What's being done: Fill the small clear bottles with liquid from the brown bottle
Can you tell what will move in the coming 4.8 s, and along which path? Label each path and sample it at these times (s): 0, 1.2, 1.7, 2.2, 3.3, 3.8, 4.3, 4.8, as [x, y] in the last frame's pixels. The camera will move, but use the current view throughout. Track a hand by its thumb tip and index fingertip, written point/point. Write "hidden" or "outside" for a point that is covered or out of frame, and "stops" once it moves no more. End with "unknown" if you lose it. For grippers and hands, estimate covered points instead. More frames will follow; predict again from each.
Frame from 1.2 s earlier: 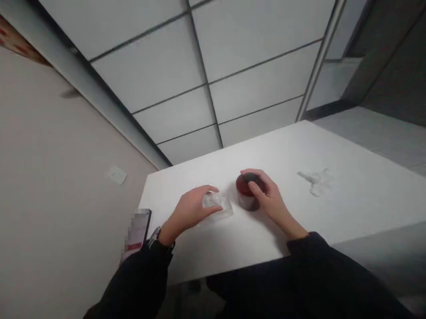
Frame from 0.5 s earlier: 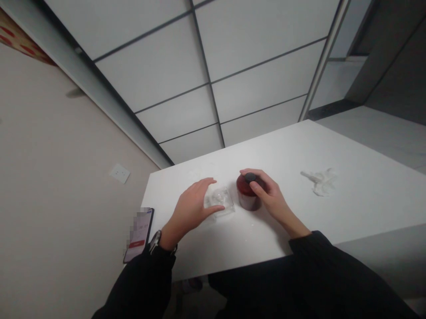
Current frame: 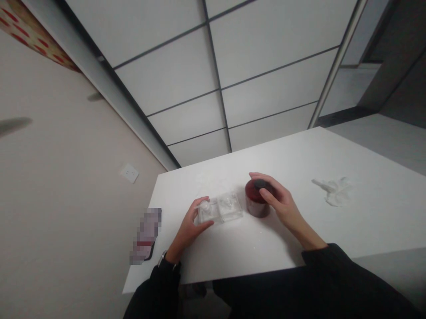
white pump top: [206, 206] [204, 207] [204, 207] [205, 206] [194, 200] [191, 191] [201, 181] [200, 181]
left hand: [214, 221]/[209, 202] [214, 224]/[205, 204] [214, 224]/[208, 205] [214, 223]/[209, 204] [197, 204]/[194, 195] [192, 193]/[188, 183] [202, 178]/[202, 172] [224, 209]/[224, 188]

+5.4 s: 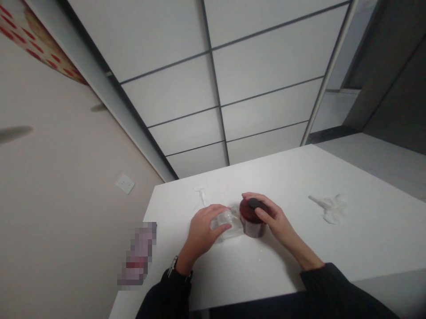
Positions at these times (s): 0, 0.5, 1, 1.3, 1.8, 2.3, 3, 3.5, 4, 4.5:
white pump top: [227, 217] [228, 218] [228, 218] [228, 218] [228, 218] [229, 217] [222, 210] [220, 205] [209, 186] [211, 193]
left hand: [231, 223]/[230, 211] [234, 227]/[228, 214] [234, 237]/[225, 218] [234, 237]/[226, 210] [234, 236]/[224, 215] [234, 237]/[226, 214] [225, 215]/[226, 204] [222, 211]/[223, 198] [207, 186]/[208, 177] [215, 193]/[216, 182]

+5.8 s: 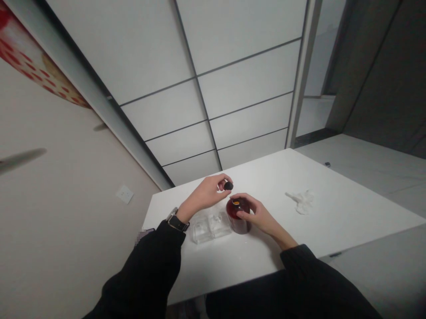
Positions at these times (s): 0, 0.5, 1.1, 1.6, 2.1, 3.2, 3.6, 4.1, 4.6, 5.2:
brown bottle: [239, 216] [241, 212] [241, 212] [243, 221] [233, 242] [225, 247] stops
small clear square bottle: [201, 231] [201, 231] [201, 231] [201, 231] [203, 229] [195, 241] [197, 240] stops
black bottle cap: [228, 186] [233, 192] [235, 192] stops
left hand: [229, 192]/[232, 185] [236, 195]/[236, 192] [232, 195]/[239, 193] [212, 195]/[212, 182] [206, 240]/[197, 220] [198, 257]/[192, 225] [197, 256]/[195, 223] [196, 255]/[198, 222] [197, 255]/[201, 221] [197, 255]/[202, 220]
right hand: [234, 213]/[232, 199] [238, 213]/[234, 199] [240, 214]/[235, 199] [243, 224]/[235, 207] [236, 248]/[225, 225] [227, 260]/[213, 225] stops

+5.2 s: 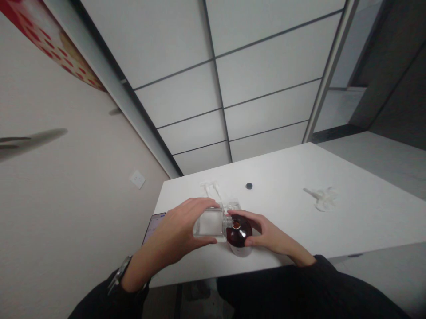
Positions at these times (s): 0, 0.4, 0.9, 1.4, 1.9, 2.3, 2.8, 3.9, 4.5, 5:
small clear square bottle: [210, 223] [210, 223] [211, 223] [211, 222] [212, 223] [214, 223] [215, 222] [220, 222] [224, 222] [229, 219]
left hand: [212, 240]/[218, 207] [211, 238]/[217, 206] [212, 239]/[219, 207] [213, 237]/[221, 207] [214, 239]/[222, 208] [214, 239]/[224, 214] [216, 238]/[230, 213] [219, 236]/[232, 215] [227, 237]/[236, 220] [234, 240]/[243, 225]

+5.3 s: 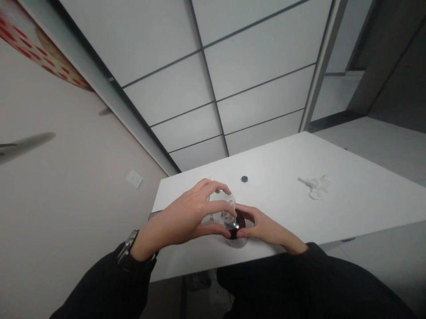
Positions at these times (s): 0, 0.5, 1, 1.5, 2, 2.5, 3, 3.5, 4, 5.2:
small clear square bottle: [219, 211] [216, 212] [211, 213] [210, 212] [215, 212] [221, 213] [223, 212] [225, 211] [226, 210] [229, 210]
left hand: [230, 234]/[235, 220] [220, 233]/[229, 193] [214, 233]/[214, 189] [214, 231]/[209, 187] [219, 232]/[218, 187] [224, 230]/[229, 184] [226, 228]/[235, 184] [228, 228]/[238, 185] [229, 228]/[239, 186] [229, 225]/[242, 186]
right hand: [231, 236]/[221, 208] [233, 236]/[221, 207] [233, 236]/[220, 206] [232, 236]/[221, 206] [233, 236]/[220, 205] [232, 237]/[220, 208] [231, 236]/[220, 208] [231, 237]/[222, 215] [231, 236]/[224, 218] [231, 236]/[224, 194]

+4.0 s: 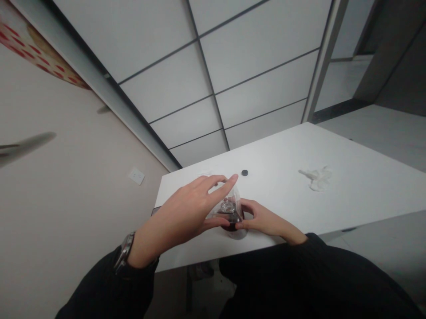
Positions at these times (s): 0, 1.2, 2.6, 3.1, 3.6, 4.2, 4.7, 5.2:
brown bottle: [234, 222] [233, 222] [231, 219] [237, 217] [238, 217] [250, 211] [260, 205] [241, 211]
small clear square bottle: [224, 203] [228, 203] [202, 207] [203, 207] [203, 207] [191, 205] stops
small clear square bottle: [226, 196] [226, 196] [226, 196] [226, 196] [226, 196] [226, 196] [231, 205] [209, 216]
left hand: [227, 220]/[236, 179] [227, 218]/[240, 179] [203, 221]/[196, 195] [208, 218]/[201, 201] [207, 216]/[201, 201] [232, 212]/[215, 185] [235, 215]/[223, 195] [210, 226]/[197, 195]
right hand: [230, 228]/[224, 211] [230, 228]/[223, 188] [233, 229]/[223, 192] [241, 230]/[230, 204] [244, 228]/[231, 204] [257, 218]/[242, 196] [264, 207]/[250, 189] [245, 214]/[233, 193]

